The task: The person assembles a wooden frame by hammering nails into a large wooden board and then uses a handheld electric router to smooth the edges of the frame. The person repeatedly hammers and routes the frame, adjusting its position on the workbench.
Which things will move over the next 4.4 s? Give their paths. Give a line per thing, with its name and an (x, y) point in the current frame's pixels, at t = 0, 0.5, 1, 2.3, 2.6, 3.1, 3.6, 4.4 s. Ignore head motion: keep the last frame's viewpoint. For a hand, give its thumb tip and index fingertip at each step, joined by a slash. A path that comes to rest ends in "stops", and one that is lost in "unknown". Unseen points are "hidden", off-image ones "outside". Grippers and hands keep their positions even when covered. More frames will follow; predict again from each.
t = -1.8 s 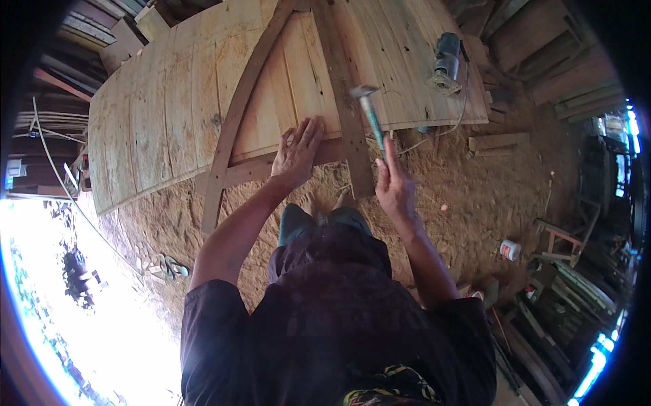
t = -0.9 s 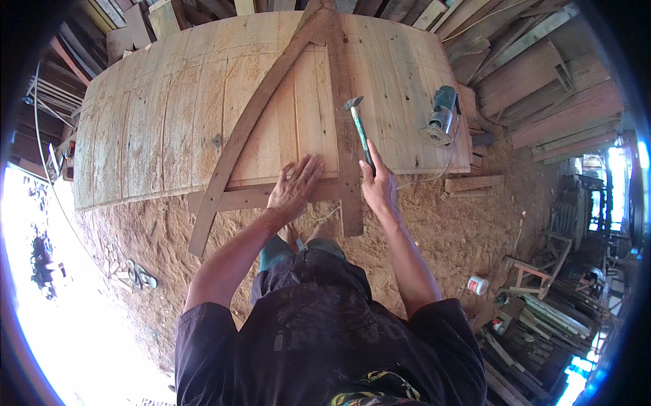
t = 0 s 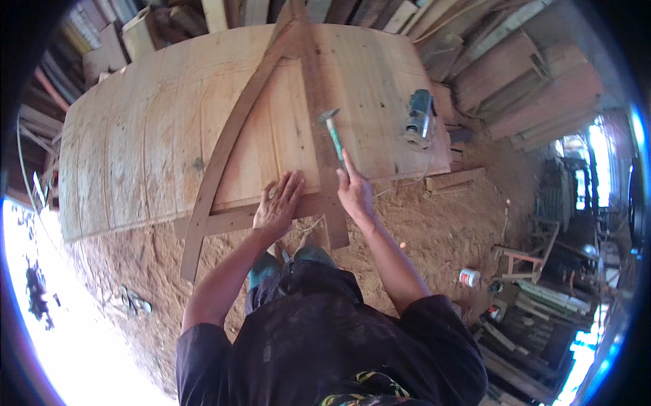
green-handled hammer: (337, 141) (419, 116) stops
blue electric trim router: (419, 117) (419, 117) (423, 117) (445, 185) (436, 205) (413, 226) (400, 228) (391, 183)
left hand: (286, 208)/(302, 180) (283, 214)/(298, 179) (327, 170)/(312, 147) (451, 166)/(441, 155) (453, 193)/(445, 175) (419, 208)/(418, 193) (401, 202)/(400, 192) (317, 120)/(304, 101)
right hand: (342, 168)/(349, 146) (379, 109)/(390, 104) (402, 120)/(407, 112) (416, 222)/(412, 196) (404, 243)/(402, 211) (379, 255)/(381, 225) (366, 258)/(369, 233) (371, 192)/(367, 174)

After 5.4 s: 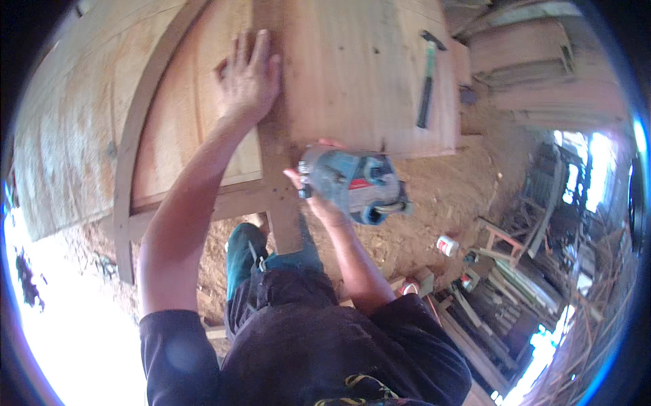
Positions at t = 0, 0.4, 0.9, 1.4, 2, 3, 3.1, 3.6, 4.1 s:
blue electric trim router: (351, 183) (362, 178) (364, 162) (368, 133) (369, 109) (364, 46) (364, 42) (365, 5) outside
left hand: (275, 59)/(264, 31) (280, 57)/(269, 31) (281, 58)/(270, 31) (283, 60)/(271, 32) (283, 61)/(270, 34) (286, 70)/(272, 39) stops
right hand: (292, 173)/(320, 141) (290, 173)/(329, 137) (303, 156)/(336, 127) (303, 136)/(340, 108) (296, 116)/(339, 83) (296, 60)/(330, 35) (295, 57)/(328, 33) (304, 23)/(328, 5) (301, 9)/outside

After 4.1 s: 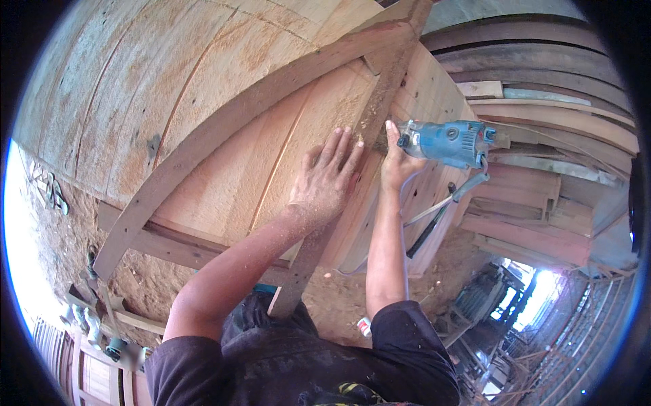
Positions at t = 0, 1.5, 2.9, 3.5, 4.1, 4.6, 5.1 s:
blue electric trim router: (442, 142) (458, 117) (403, 306) (370, 306) (359, 292) (373, 270) (400, 228)
right hand: (390, 124)/(416, 120) (405, 99)/(428, 98) (361, 287)/(401, 278) (319, 292)/(360, 275) (309, 264)/(351, 253) (318, 244)/(364, 238) (346, 205)/(382, 201)

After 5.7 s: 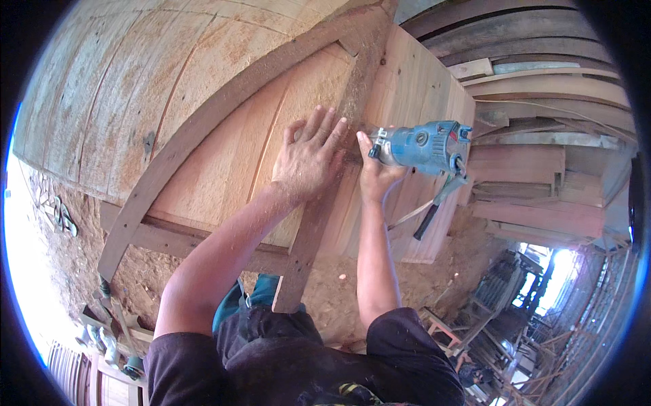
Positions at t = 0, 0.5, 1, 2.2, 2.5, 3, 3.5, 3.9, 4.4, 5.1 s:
blue electric trim router: (419, 147) (432, 113) (440, 81) (446, 140) (423, 212) (425, 273) (419, 272) (449, 225) (448, 210) (456, 226)
A-shaped wooden frame: (346, 132) (346, 132) (346, 132) (346, 132) (346, 132) (346, 132) (346, 132) (346, 132) (346, 132) (329, 156)
left hand: (339, 152)/(343, 118) (344, 153)/(345, 120) (348, 151)/(347, 119) (337, 152)/(341, 119) (316, 140)/(318, 110) (442, 258)/(445, 245) (438, 249)/(436, 242) (356, 207)/(358, 182) (252, 249)/(243, 205) (240, 229)/(264, 202)
right hand: (362, 134)/(388, 128) (379, 101)/(401, 97) (387, 73)/(411, 71) (391, 113)/(433, 111) (366, 219)/(390, 196) (372, 277)/(395, 249) (375, 280)/(395, 255) (418, 229)/(420, 221) (428, 210)/(429, 206) (318, 242)/(299, 240)

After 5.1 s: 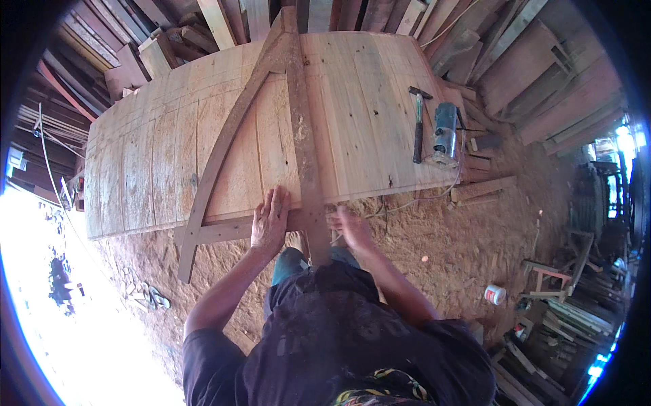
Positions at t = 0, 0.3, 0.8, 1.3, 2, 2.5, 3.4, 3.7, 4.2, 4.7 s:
green-handled hammer: (419, 124) (419, 124) (419, 124) (419, 124) (419, 124) (396, 118) (310, 145) (211, 221) (187, 228) (198, 224)
A-shaped wooden frame: (303, 137) (307, 134) (307, 133) (316, 136) (294, 133) (272, 142) (264, 205) (267, 210) (270, 216) (262, 226)
left hand: (279, 221)/(285, 193) (281, 219)/(288, 191) (287, 218)/(290, 193) (290, 218)/(294, 195) (277, 226)/(283, 191) (266, 217)/(246, 182) (182, 256)/(202, 251) (187, 255)/(204, 249) (190, 256)/(206, 249) (183, 264)/(201, 259)
right hand: (341, 207)/(332, 216) (333, 193)/(329, 205) (335, 197)/(330, 202) (346, 194)/(337, 201) (385, 143)/(400, 128) (375, 139)/(389, 122) (332, 170)/(334, 164) (252, 208)/(231, 196) (219, 211)/(196, 208) (234, 210)/(214, 196)

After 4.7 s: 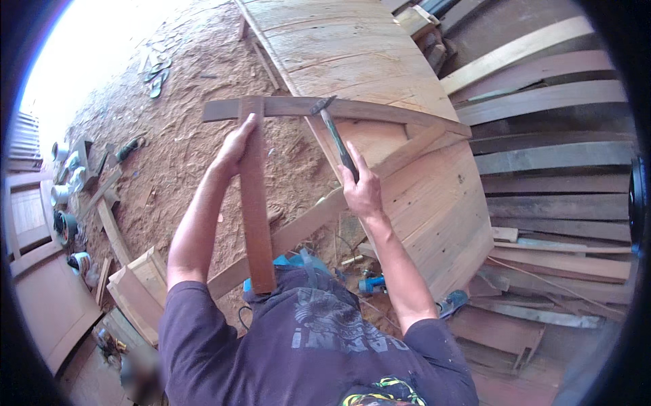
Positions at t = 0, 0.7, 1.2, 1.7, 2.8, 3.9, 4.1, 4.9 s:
green-handled hammer: (337, 138) (343, 156) (318, 137) (321, 147) (365, 174) (339, 165) (345, 166) (447, 301)
A-shaped wooden frame: (336, 200) (324, 208) (320, 210) (323, 205) (304, 212) (303, 214) (299, 214) (421, 144)
left hand: (252, 115)/(261, 135) (212, 147)/(223, 166) (214, 147)/(225, 166) (213, 145)/(224, 165) (153, 233)/(170, 240) (155, 232)/(170, 236) (146, 228)/(162, 231) (331, 179)/(354, 146)
right hand: (344, 167)/(352, 143) (352, 186)/(357, 161) (338, 169)/(335, 145) (336, 174)/(336, 150) (370, 200)/(378, 178) (358, 192)/(355, 170) (359, 191)/(362, 168) (400, 283)/(391, 286)

